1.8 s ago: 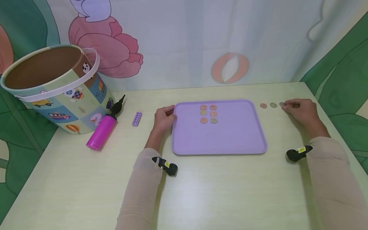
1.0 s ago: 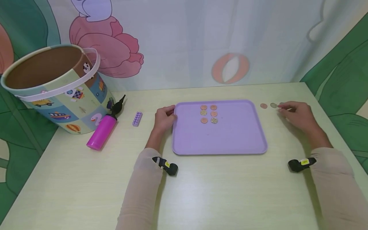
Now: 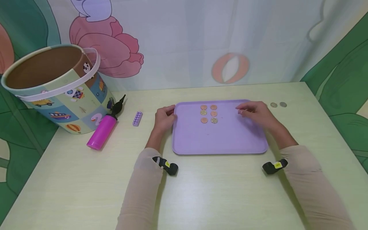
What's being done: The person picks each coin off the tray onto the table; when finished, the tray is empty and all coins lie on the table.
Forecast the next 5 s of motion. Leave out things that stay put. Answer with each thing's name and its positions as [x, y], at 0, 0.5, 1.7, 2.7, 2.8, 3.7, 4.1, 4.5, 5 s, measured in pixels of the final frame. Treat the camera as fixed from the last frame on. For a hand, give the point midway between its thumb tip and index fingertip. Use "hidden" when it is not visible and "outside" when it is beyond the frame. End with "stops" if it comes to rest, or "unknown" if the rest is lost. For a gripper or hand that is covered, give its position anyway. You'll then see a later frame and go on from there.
right hand: [234, 111] [217, 117] [213, 121] [212, 122] [212, 122] [212, 123] [212, 124] [213, 123] [215, 119]

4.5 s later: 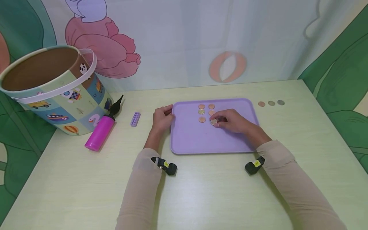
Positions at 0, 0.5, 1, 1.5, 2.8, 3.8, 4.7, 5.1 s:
gold coin: [214, 121] [216, 117] [220, 112] [227, 109] [259, 103] [266, 111] stops
right hand: [211, 122] [213, 118] [218, 113] [224, 110] [253, 104] [259, 109] stops

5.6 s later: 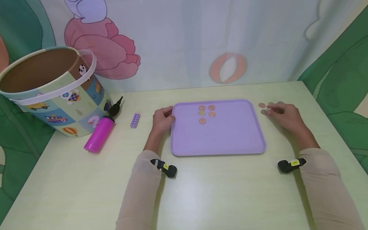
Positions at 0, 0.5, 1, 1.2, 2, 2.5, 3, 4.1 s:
right hand: [260, 109] [252, 107] [232, 106] [224, 107] [213, 112] [210, 114] stops

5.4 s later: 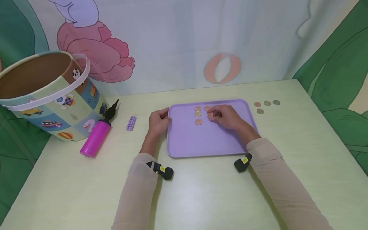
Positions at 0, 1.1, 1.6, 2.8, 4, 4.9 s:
copper coin: [210, 116] [215, 109] [220, 108] [242, 105] [271, 111] [268, 110]
right hand: [208, 116] [213, 110] [218, 109] [237, 106] [264, 110] [262, 110]

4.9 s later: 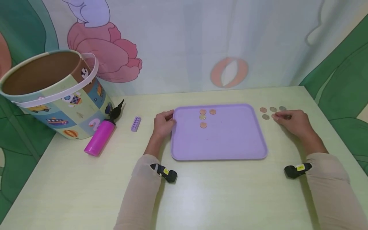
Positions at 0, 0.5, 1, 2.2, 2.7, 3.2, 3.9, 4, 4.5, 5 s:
right hand: [267, 115] [265, 112] [249, 106] [215, 110] [212, 111] [211, 111] stops

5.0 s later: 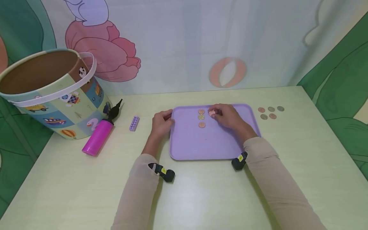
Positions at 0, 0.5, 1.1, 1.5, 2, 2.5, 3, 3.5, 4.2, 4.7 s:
copper coin: [212, 113] [212, 115] [216, 114] [221, 111] [231, 110] [244, 109] [268, 108] [286, 116] [283, 116] [282, 116]
right hand: [209, 113] [209, 115] [212, 114] [218, 111] [228, 110] [239, 109] [261, 108] [277, 114] stops

